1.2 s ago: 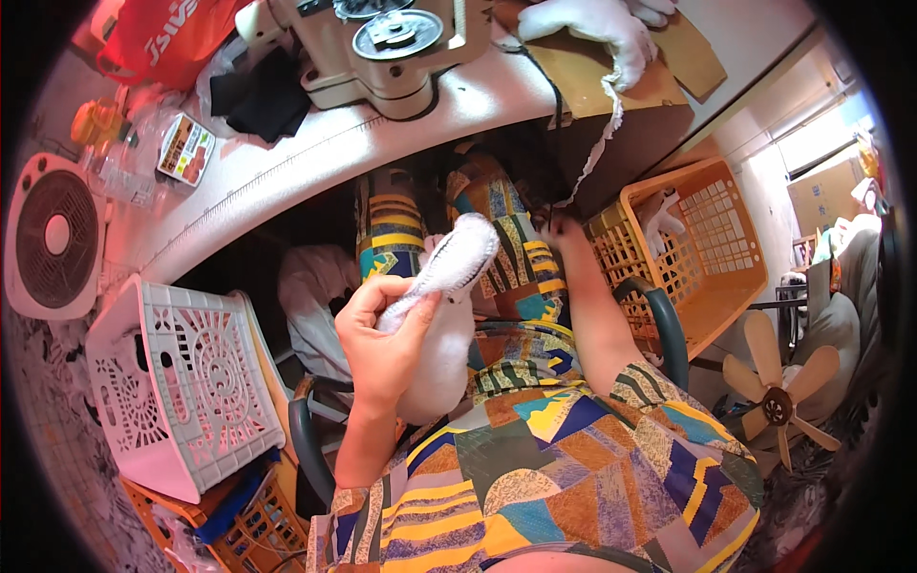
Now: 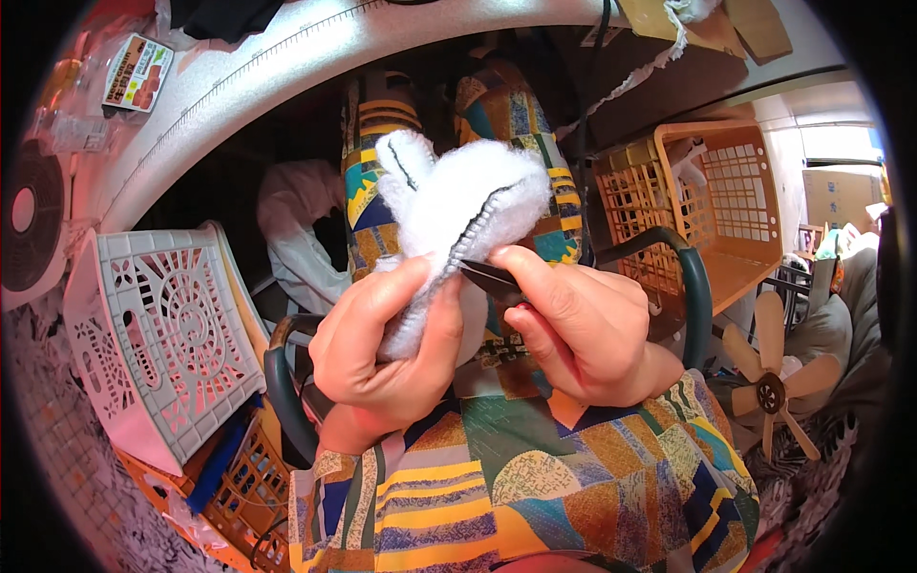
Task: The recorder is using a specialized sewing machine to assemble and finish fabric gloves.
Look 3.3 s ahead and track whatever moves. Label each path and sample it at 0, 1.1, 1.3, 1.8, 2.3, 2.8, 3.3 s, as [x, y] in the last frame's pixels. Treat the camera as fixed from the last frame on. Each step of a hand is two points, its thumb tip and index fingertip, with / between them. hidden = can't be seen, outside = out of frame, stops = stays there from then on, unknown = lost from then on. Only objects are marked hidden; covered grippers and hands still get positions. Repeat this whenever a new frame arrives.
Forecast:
black thread snips: [494, 281] [503, 300] [557, 282] [514, 306] [511, 305] [514, 314] [532, 315]
left hand: [445, 286]/[420, 261] [452, 308]/[432, 282] [455, 311]/[441, 285] [451, 311]/[438, 282] [452, 314]/[439, 286] [458, 316]/[444, 294] [457, 316]/[447, 291]
right hand: [503, 313]/[499, 244] [515, 327]/[510, 266] [532, 315]/[541, 238] [518, 335]/[516, 269] [518, 333]/[515, 264] [516, 338]/[516, 267] [537, 345]/[535, 278]

